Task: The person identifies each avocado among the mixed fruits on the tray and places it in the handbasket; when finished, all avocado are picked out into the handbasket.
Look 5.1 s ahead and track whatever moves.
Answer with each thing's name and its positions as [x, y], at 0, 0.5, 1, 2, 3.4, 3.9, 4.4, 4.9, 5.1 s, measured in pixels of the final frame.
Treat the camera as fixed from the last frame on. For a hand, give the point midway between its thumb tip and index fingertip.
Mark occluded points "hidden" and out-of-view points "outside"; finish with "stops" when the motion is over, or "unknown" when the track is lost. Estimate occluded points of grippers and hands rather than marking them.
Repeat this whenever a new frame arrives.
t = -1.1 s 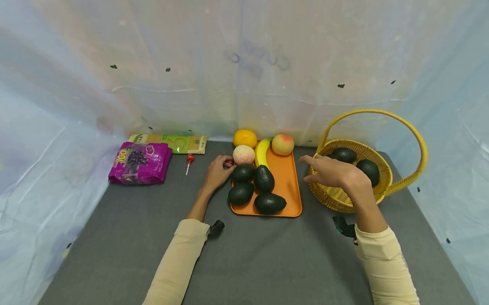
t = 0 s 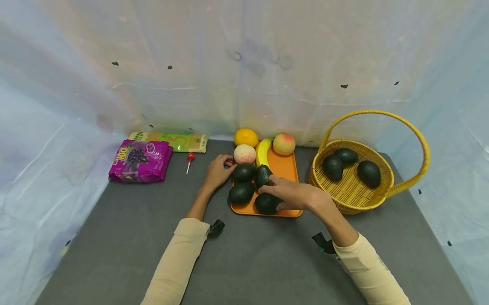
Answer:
dark green avocado: [268, 203] [267, 205] [268, 204] [279, 193] [356, 169] [354, 172] [354, 176] stops
right hand: [265, 204] [263, 210] [264, 210] [273, 198] [352, 169] [353, 173] [353, 174] [351, 171] [346, 169]

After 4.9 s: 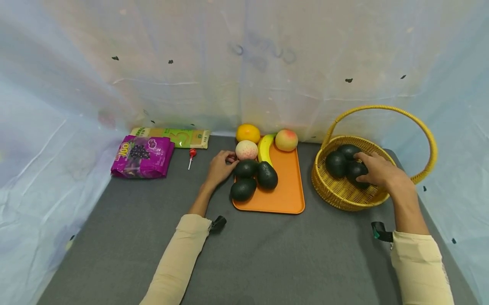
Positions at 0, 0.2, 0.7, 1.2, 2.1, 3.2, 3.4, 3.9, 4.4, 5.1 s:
dark green avocado: [267, 175] [267, 175] [267, 175] [267, 175] [267, 177] [266, 178] [266, 178] [277, 172] [316, 157] [328, 165]
right hand: [355, 168] [349, 166] [330, 163] [301, 172] [261, 182] [261, 182] [261, 183] [272, 175] [308, 160] [322, 164]

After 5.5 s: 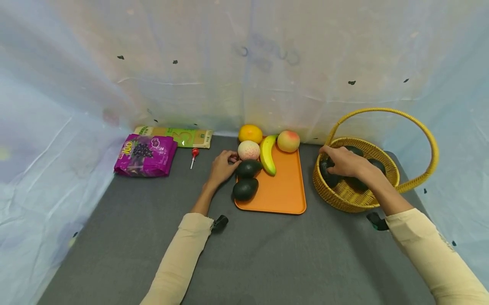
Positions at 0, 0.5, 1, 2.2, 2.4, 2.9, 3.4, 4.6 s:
dark green avocado: [245, 189] [245, 189] [245, 189] [245, 189] [245, 189] [245, 189] [245, 191] [294, 182]
right hand: [320, 162] [323, 167] [322, 164] [289, 170] [271, 180] [243, 191] [239, 194] [288, 185]

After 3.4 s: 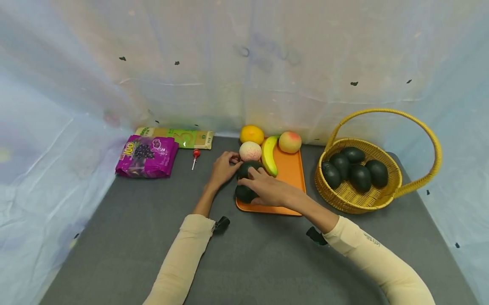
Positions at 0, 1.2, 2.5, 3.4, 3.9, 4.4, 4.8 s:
dark green avocado: [247, 192] [296, 183] [368, 189] [365, 195] stops
right hand: [241, 195] [290, 186] [370, 191] [358, 196] [354, 192] [348, 185] [318, 170]

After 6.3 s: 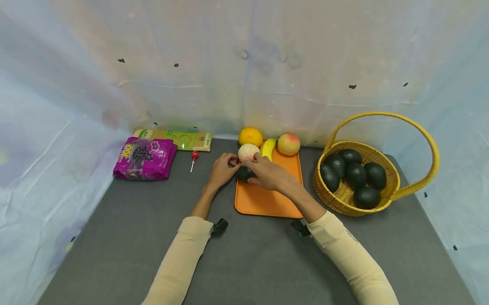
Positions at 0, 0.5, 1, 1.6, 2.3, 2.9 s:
dark green avocado: [245, 174] [245, 175] [251, 179] [261, 177] [297, 165] [344, 175]
right hand: [240, 173] [239, 176] [244, 180] [255, 180] [292, 171] [335, 178]

